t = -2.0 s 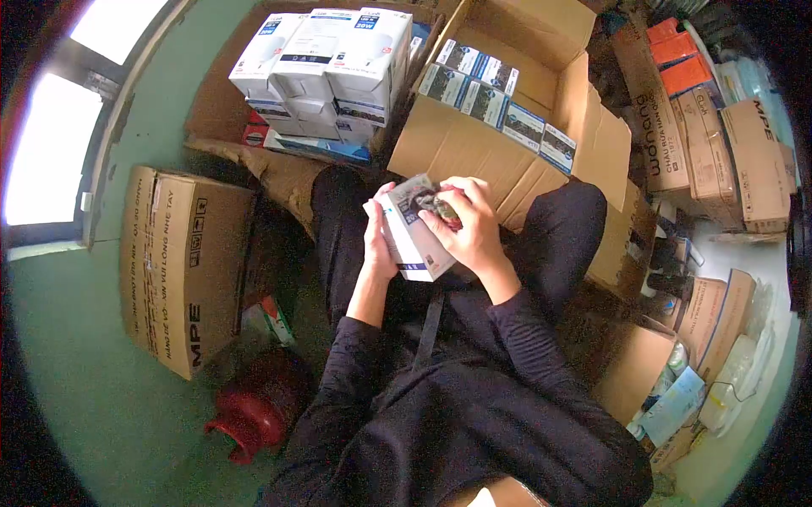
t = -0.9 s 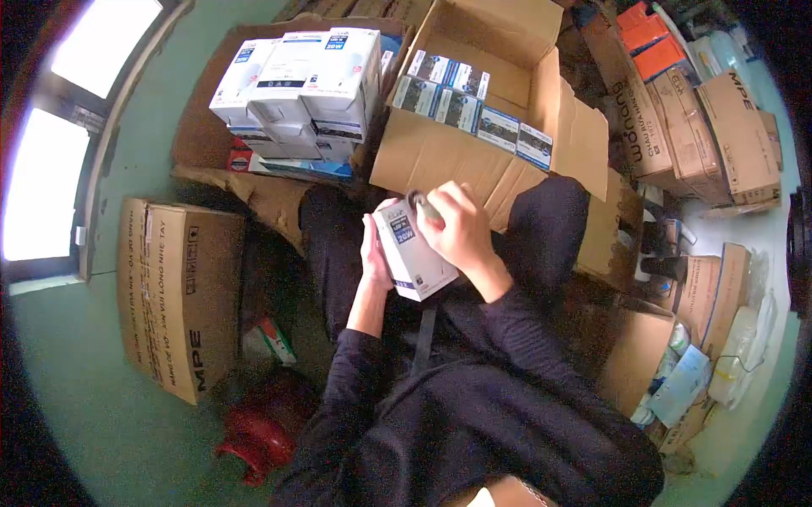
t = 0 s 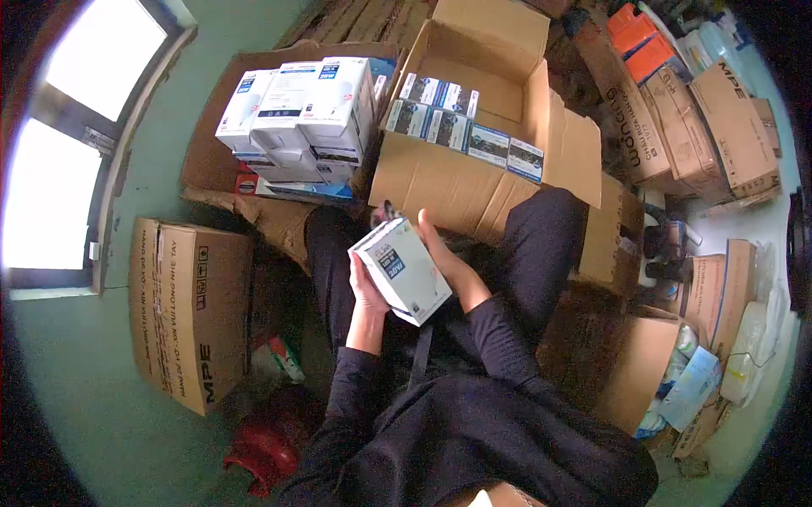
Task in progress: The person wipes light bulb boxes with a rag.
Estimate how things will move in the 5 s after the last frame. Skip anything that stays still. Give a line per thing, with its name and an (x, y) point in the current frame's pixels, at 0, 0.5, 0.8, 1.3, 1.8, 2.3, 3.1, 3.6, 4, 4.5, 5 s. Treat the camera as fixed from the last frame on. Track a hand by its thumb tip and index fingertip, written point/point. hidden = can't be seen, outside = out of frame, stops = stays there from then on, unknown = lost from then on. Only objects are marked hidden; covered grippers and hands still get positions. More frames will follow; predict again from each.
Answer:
dark patterned rag: (386, 213) (390, 212) (360, 216) (324, 227) (446, 234) (398, 215) (428, 292) (428, 285) (418, 272) (412, 207) (436, 187)
white light bulb box: (401, 270) (416, 261) (411, 266) (410, 273) (437, 252) (432, 272) (508, 108) (492, 110) stops
left hand: (343, 250)/(383, 229) (357, 223)/(394, 219) (365, 225)/(362, 235) (316, 226)/(291, 206) (443, 259)/(445, 241) (390, 215)/(389, 224) (433, 276)/(421, 279) (436, 275)/(423, 277) (415, 255)/(412, 265) (374, 201)/(380, 193) (257, 132)/(239, 112)
right hand: (418, 210)/(380, 226) (419, 237)/(404, 210) (445, 214)/(411, 205) (432, 225)/(395, 232) (464, 217)/(436, 203) (443, 230)/(419, 220) (504, 114)/(516, 87) (479, 118)/(487, 101) (488, 94)/(513, 66) (407, 222)/(404, 193) (423, 191)/(425, 165)

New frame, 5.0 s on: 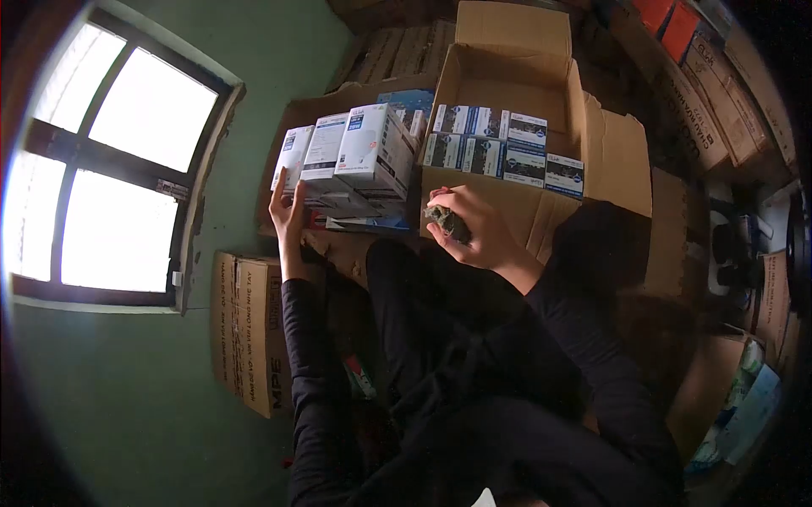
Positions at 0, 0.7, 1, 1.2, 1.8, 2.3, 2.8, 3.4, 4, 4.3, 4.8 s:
dark patterned rag: (447, 223) (444, 228) (434, 229) (438, 246) (480, 299) (454, 276) (447, 312) (445, 294) (450, 237) (438, 254) (360, 259)
white light bulb box: (291, 160) (250, 187) (323, 249) (405, 281) (448, 282) (459, 287) (446, 284) (446, 293) (448, 307) (444, 317) (442, 298)
left hand: (303, 183)/(287, 167) (235, 218)/(229, 208) (279, 273)/(294, 242) (349, 274)/(378, 251) (417, 266)/(454, 255) (428, 266)/(466, 261) (418, 267)/(453, 259) (416, 271)/(453, 260) (412, 280)/(423, 257) (399, 286)/(424, 262) (349, 261)/(332, 255)
right hand: (434, 228)/(434, 204) (431, 236)/(431, 213) (418, 247)/(418, 214) (420, 276)/(414, 241) (460, 324)/(461, 287) (449, 282)/(448, 262) (443, 322)/(438, 309) (435, 299)/(440, 287) (459, 228)/(453, 232) (455, 244)/(438, 243) (460, 255)/(437, 246)

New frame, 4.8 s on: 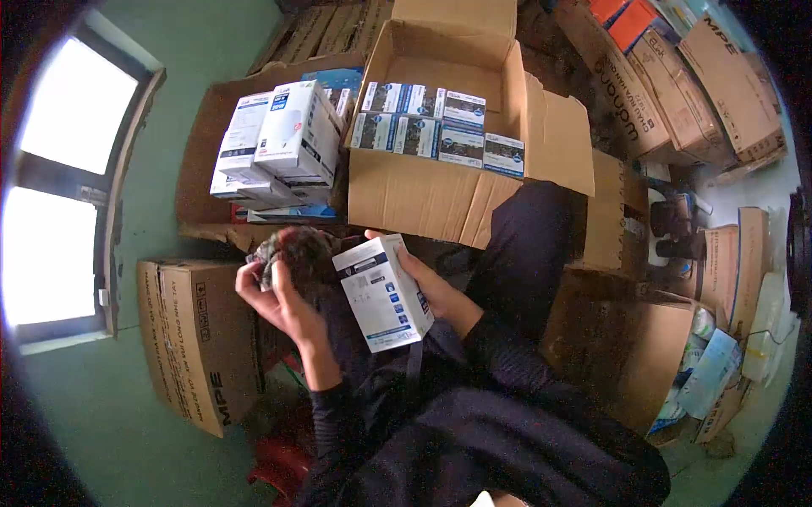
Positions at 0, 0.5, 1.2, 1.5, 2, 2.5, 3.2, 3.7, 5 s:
dark patterned rag: (289, 259) (331, 243) (404, 273) (394, 276) (408, 292) (378, 275) (365, 246) (376, 235) (407, 243)
white light bulb box: (383, 293) (390, 288) (403, 262) (398, 266) (399, 266) (396, 283) (390, 304) (387, 294) (387, 273)
left hand: (278, 263)/(257, 257) (339, 243)/(329, 235) (400, 284)/(391, 270) (393, 286)/(383, 275) (410, 307)/(400, 295) (385, 280)/(370, 272) (352, 244)/(361, 244) (352, 249)/(354, 245) (345, 255)/(382, 239)
right hand: (399, 245)/(371, 235) (404, 240)/(378, 255) (426, 224)/(395, 225) (421, 227)/(398, 219) (421, 231)/(400, 224) (405, 243)/(389, 229) (401, 256)/(373, 239) (397, 260)/(378, 253) (396, 252)/(404, 225)

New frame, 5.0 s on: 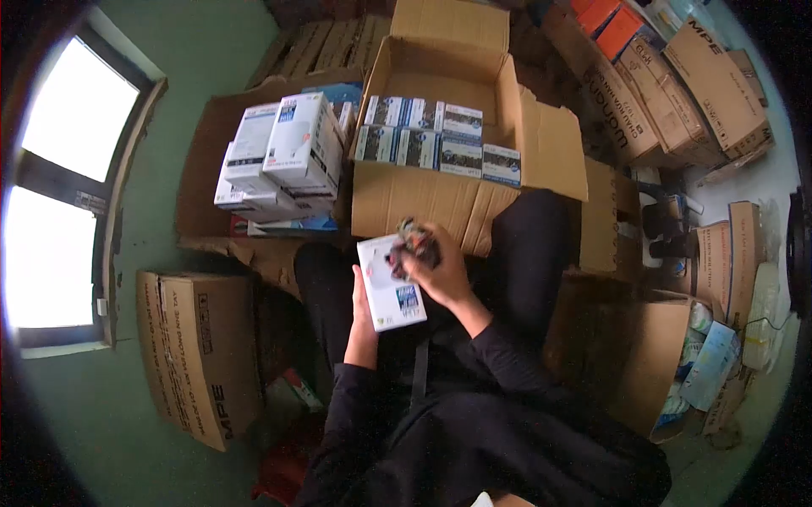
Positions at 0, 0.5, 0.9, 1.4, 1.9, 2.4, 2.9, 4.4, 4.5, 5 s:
dark patterned rag: (414, 250) (403, 257) (392, 281) (361, 346) (387, 273) (440, 223) (342, 255) hidden hidden (363, 268)
white light bulb box: (392, 281) (391, 295) (386, 286) (359, 275) (367, 305) (394, 336) (376, 303) (370, 279) (375, 277) (516, 106)
left hand: (350, 265)/(386, 249) (376, 263)/(383, 241) (354, 262)/(381, 248) (328, 263)/(346, 242) (335, 271)/(356, 241) (356, 302)/(377, 258) (350, 271)/(344, 245) (342, 283)/(359, 266) (349, 281)/(356, 264) (344, 271)/(356, 259)
right hand: (403, 258)/(409, 233) (393, 265)/(398, 243) (377, 290)/(379, 270) (352, 356)/(353, 330) (363, 285)/(378, 267) (422, 216)/(434, 203) (419, 256)/(373, 250) (386, 319)/(393, 253) (385, 320)/(403, 259) (521, 104)/(557, 78)

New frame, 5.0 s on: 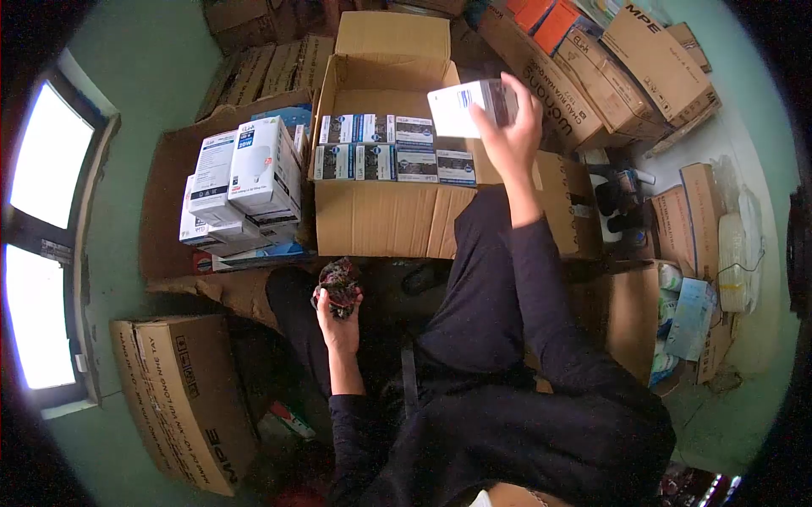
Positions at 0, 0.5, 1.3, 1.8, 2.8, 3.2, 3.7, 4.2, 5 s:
dark patterned rag: (337, 285) (345, 284) (351, 283) (345, 288) (343, 291) (362, 303) (407, 234) (403, 231) (412, 202)
white light bulb box: (469, 109) (442, 102) (444, 128) (453, 137) stops
white light bulb box: (264, 165) (264, 165) (264, 165) (264, 165) (264, 165) (264, 165) (264, 165) (267, 157) (354, 267)
left hand: (320, 291)/(329, 278) (324, 286)/(331, 276) (333, 283)/(341, 272) (316, 292)/(329, 274) (310, 298)/(325, 278) (335, 281)/(361, 286) (298, 186)/(270, 154) (292, 185)/(273, 151) (360, 288)/(352, 260)
right hand: (473, 107)/(505, 79) (427, 115)/(440, 86) (430, 122)/(450, 119) (384, 161)/(391, 137) (397, 112)/(406, 89) (357, 309)/(337, 275) (397, 217)/(397, 203) (393, 213)/(393, 198) (399, 209)/(404, 182)

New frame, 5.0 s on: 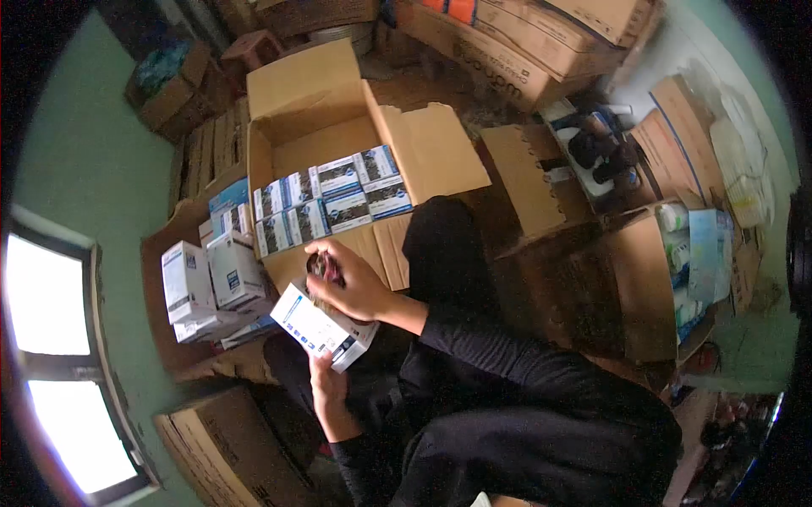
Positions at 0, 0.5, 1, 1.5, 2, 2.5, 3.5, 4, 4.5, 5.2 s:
dark patterned rag: (324, 269) (312, 374) (302, 355) (296, 309) (286, 362) (298, 339) (275, 325) (282, 321) (321, 268) (306, 333)
white light bulb box: (324, 324) (319, 339) (347, 337) (338, 361) (336, 332) (344, 333) (339, 350) (340, 355) (338, 339) (343, 337)
left hand: (319, 351)/(312, 323) (295, 364)/(309, 338) (312, 363)/(328, 342) (293, 382)/(320, 344) (294, 360)/(307, 335) (310, 357)/(274, 342) (284, 339)/(275, 322) (293, 338)/(307, 317) (284, 367)/(307, 336) (304, 360)/(319, 342)
right hand: (309, 283)/(313, 250) (317, 382)/(305, 366) (297, 355)/(294, 348) (306, 302)/(299, 301) (310, 323)/(298, 309) (318, 297)/(294, 297) (329, 306)/(295, 304) (319, 321)/(290, 324) (324, 295)/(335, 278) (312, 346)/(302, 326)

